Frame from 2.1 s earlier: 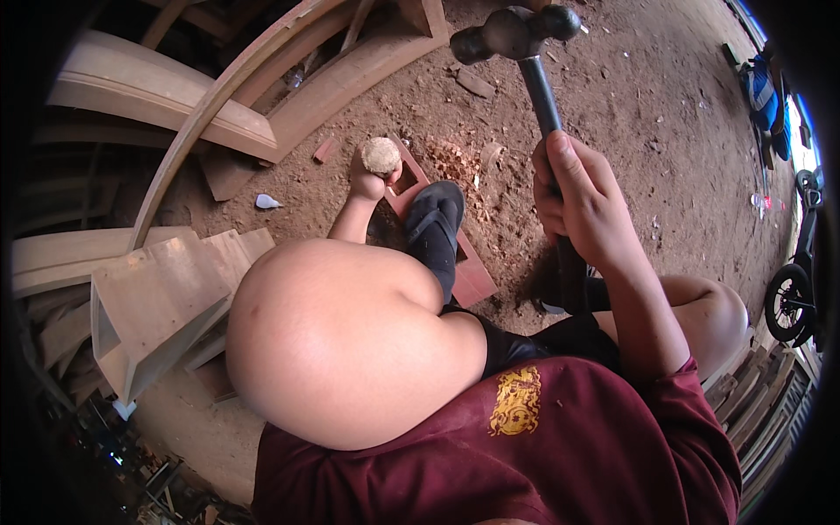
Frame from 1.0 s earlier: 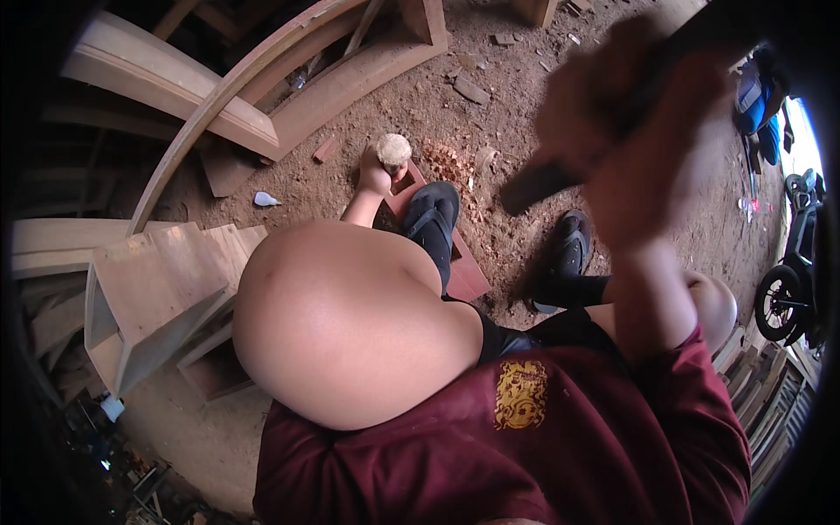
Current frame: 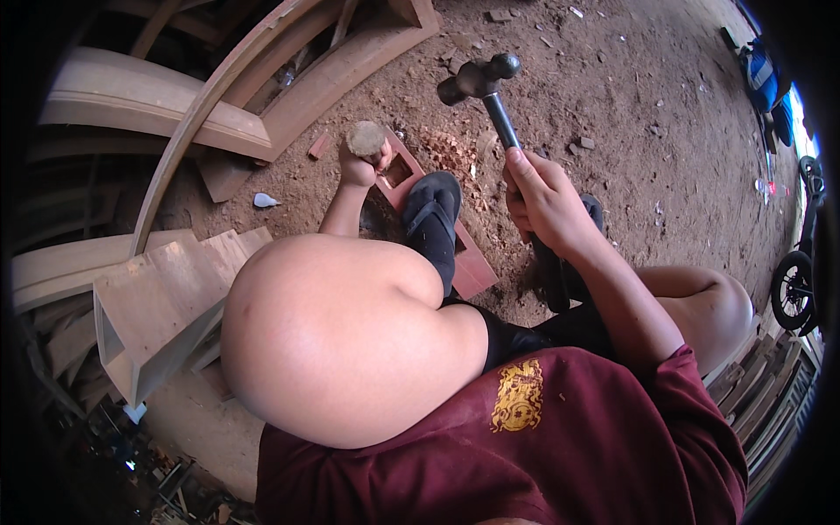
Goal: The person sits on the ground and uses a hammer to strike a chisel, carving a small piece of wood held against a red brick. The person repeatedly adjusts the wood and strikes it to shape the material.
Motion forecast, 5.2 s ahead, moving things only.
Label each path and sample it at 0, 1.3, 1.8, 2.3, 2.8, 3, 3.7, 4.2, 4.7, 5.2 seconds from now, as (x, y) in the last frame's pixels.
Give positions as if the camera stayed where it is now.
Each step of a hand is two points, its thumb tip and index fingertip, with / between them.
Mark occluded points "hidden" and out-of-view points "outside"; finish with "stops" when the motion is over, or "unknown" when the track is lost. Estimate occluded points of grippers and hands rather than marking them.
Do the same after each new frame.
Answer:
ball-peen hammer with black handle: (508, 142) (423, 195) (505, 133) (500, 130) (552, 67) (423, 171) (642, 205) (763, 360) (502, 196) hidden
chisel with wooden handle: (369, 146) (382, 140) (370, 145) (369, 144) (385, 144) (386, 148) (341, 153) hidden (266, 24) (142, 162)
left hand: (360, 133)/(380, 151) (360, 125)/(386, 137) (358, 132)/(380, 152) (358, 133)/(380, 152) (368, 132)/(396, 145) (368, 136)/(393, 151) (306, 139)/(350, 146) unknown
right hand: (512, 148)/(517, 187) (437, 171)/(462, 194) (505, 135)/(508, 173) (502, 135)/(506, 174) (490, 84)/(477, 103) (450, 163)/(462, 175) (613, 187)/(613, 212) (642, 194)/(628, 191) (514, 199)/(516, 193) (459, 181)/(467, 175)

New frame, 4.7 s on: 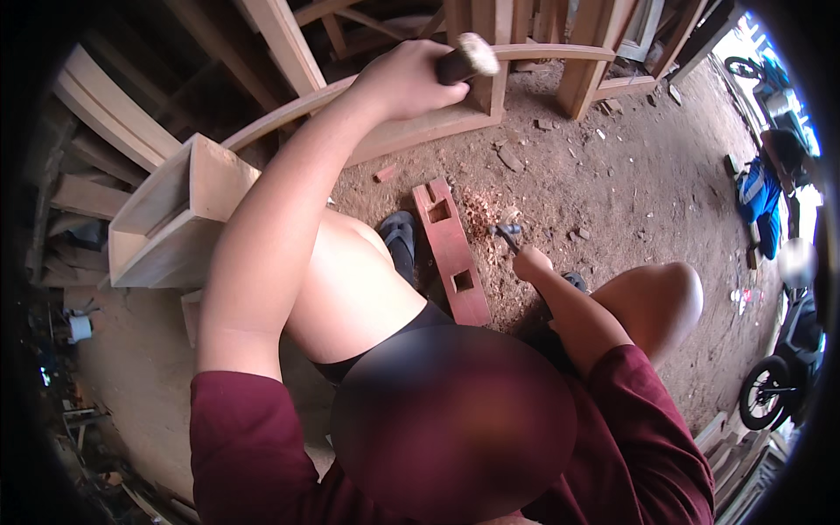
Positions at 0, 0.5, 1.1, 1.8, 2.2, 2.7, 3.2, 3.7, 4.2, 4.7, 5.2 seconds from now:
ball-peen hammer with black handle: (514, 245) hidden hidden hidden hidden hidden hidden (534, 271) stops
chisel with wooden handle: (453, 68) (362, 80) (307, 95) (305, 104) (323, 96) (354, 86) (353, 83) (328, 86) (325, 76) (323, 79) (321, 82)
reddish wood block with square holes: (450, 249) (450, 249) (450, 249) (451, 250) (453, 251) (453, 251) (445, 250) (434, 250) stops
left hand: (462, 88)/(450, 75) (417, 27)/(398, 34) (326, 84)/(314, 95) (321, 82)/(307, 98) (345, 51)/(327, 67) (384, 25)/(363, 38) (390, 15)/(368, 30) (374, 31)/(354, 48) (354, 49)/(339, 63) stops
right hand: (519, 261)/(521, 258) (481, 235)/(488, 234) (451, 216)/(456, 216) (440, 220)/(447, 216) (448, 211)/(455, 204) (453, 216)/(465, 207) (443, 219)/(448, 216) (429, 228)/(446, 205) (422, 229)/(455, 195) (417, 226)/(454, 195) (427, 234)/(463, 211)

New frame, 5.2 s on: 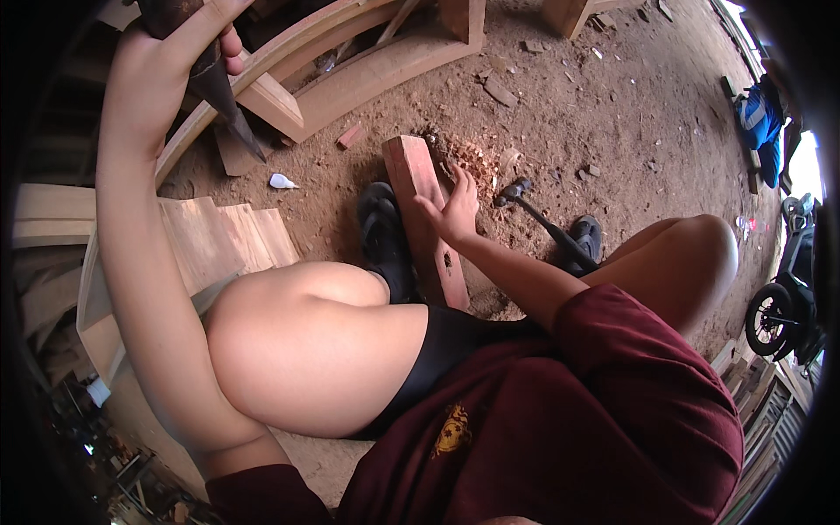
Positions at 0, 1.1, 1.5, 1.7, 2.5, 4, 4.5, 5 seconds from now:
ball-peen hammer with black handle: (551, 228) (551, 228) (551, 228) (551, 228) (564, 193) (658, 164) (807, 204) outside
chisel with wooden handle: (210, 79) (231, 64) (234, 75) (234, 85) (349, 59) (404, 116) (391, 117) (392, 125)
reddish wood block with square holes: (427, 226) (432, 223) (459, 219) (450, 223) (448, 214) stops
left hand: (239, 5)/(225, 35) outside/(253, 23) outside outside (417, 9)/(382, 26) (425, 107)/(420, 122) (412, 106)/(407, 122) (419, 113)/(415, 138)
right hand: (417, 202)/(455, 166) (416, 203)/(431, 174) (439, 191)/(464, 164) (440, 194)/(448, 171) (560, 197)/(561, 205) (643, 150)/(635, 161) unknown

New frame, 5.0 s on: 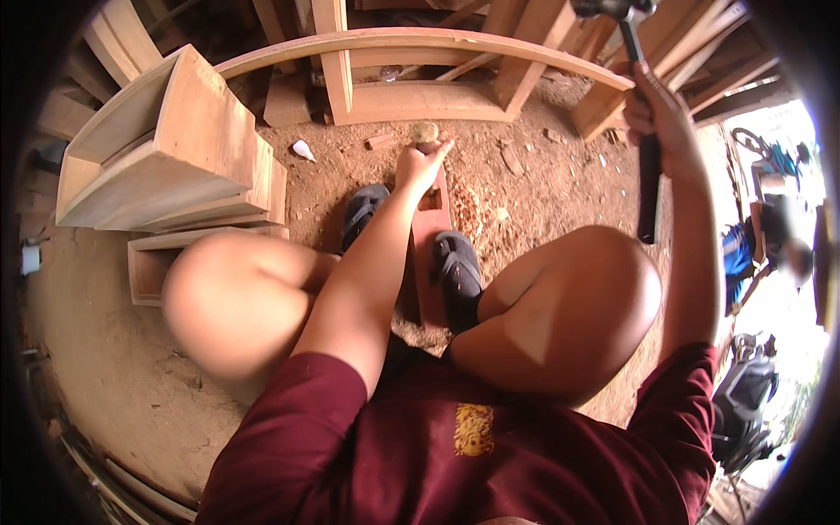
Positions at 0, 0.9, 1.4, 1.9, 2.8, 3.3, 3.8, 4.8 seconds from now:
ball-peen hammer with black handle: (643, 92) (526, 77) (519, 78) (524, 63) (486, 125) (489, 112) (509, 93) (486, 130)
left hand: (451, 143)/(437, 162) (434, 141)/(433, 153) (439, 145)/(438, 153) (451, 145)/(447, 155) (448, 136)/(443, 149) (446, 130)/(442, 140) (445, 141)/(443, 150) (451, 142)/(450, 151)
right hand: (641, 65)/(622, 78) (527, 78)/(516, 102) (512, 66)/(508, 87) (502, 82)/(509, 94) (475, 133)/(486, 139) (478, 110)/(479, 129) (503, 88)/(495, 98) (476, 135)/(487, 142)

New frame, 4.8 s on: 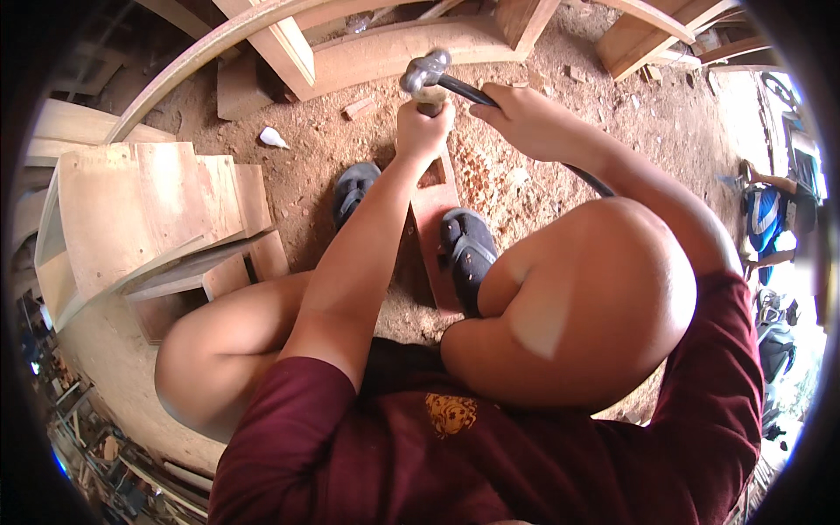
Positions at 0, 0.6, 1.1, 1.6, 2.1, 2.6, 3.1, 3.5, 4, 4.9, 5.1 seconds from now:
ball-peen hammer with black handle: (488, 101) (529, 77) (544, 111) (555, 174) (516, 168) (494, 161) (528, 59) (512, 55) (581, 60) (490, 114) (507, 121)
chisel with wooden handle: (428, 110) (408, 154) (464, 217) (454, 207) (452, 188) (446, 150) (440, 109) (447, 112) (423, 117) (445, 120) (421, 113)
left hand: (445, 103)/(445, 115) (430, 140)/(427, 144) (486, 228)/(481, 213) (478, 214)/(463, 203) (474, 193)/(465, 180) (464, 169)/(456, 158) (466, 120)/(469, 113) (467, 128)/(461, 126) (450, 116)/(442, 129) (467, 125)/(456, 135) (443, 105)/(438, 116)
right hand: (475, 105)/(492, 109) (526, 72)/(527, 103) (536, 122)/(535, 123) (536, 186)/(527, 182) (526, 179)/(531, 167) (505, 149)/(520, 149) (524, 42)/(523, 83) (512, 49)/(507, 85) (572, 56)/(555, 85) (491, 96)/(500, 106) (498, 116)/(510, 144)

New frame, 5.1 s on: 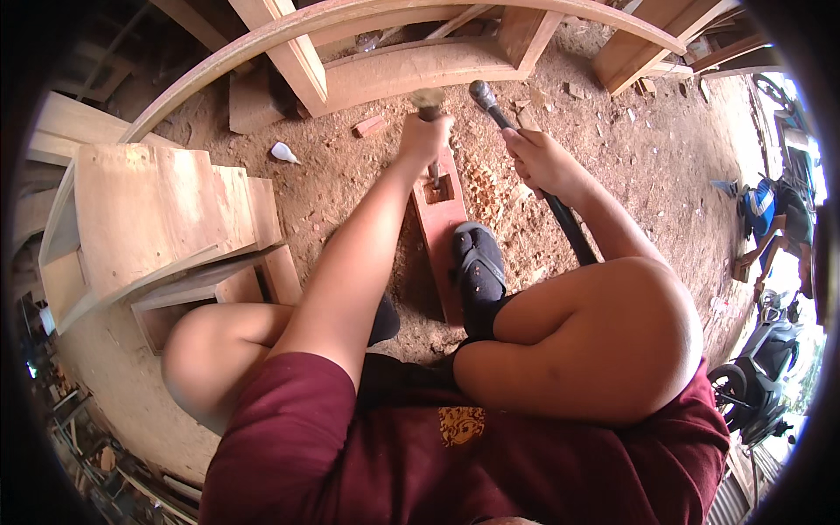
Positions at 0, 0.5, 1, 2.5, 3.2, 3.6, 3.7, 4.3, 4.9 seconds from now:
ball-peen hammer with black handle: (514, 138) (510, 140) (530, 130) (537, 122) (538, 104) (484, 108) (469, 124) (523, 104) (519, 108)
chisel with wooden handle: (430, 131) (404, 138) (436, 139) (418, 135) (424, 132) (427, 134) (428, 138) (406, 134) (416, 146)
left hand: (451, 123)/(447, 134) (410, 101)/(405, 112) (454, 135)/(448, 143) (441, 130)/(437, 140) (441, 128)/(438, 142) (449, 135)/(448, 143) (450, 134)/(447, 140) (423, 114)/(418, 131) (438, 137)/(433, 142)
right hand: (506, 133)/(517, 159) (505, 137)/(514, 162) (529, 123)/(528, 154) (533, 110)/(529, 144) (482, 81)/(494, 87) (469, 104)/(488, 119) (468, 126)/(481, 138) (517, 95)/(519, 136) (513, 103)/(505, 131)

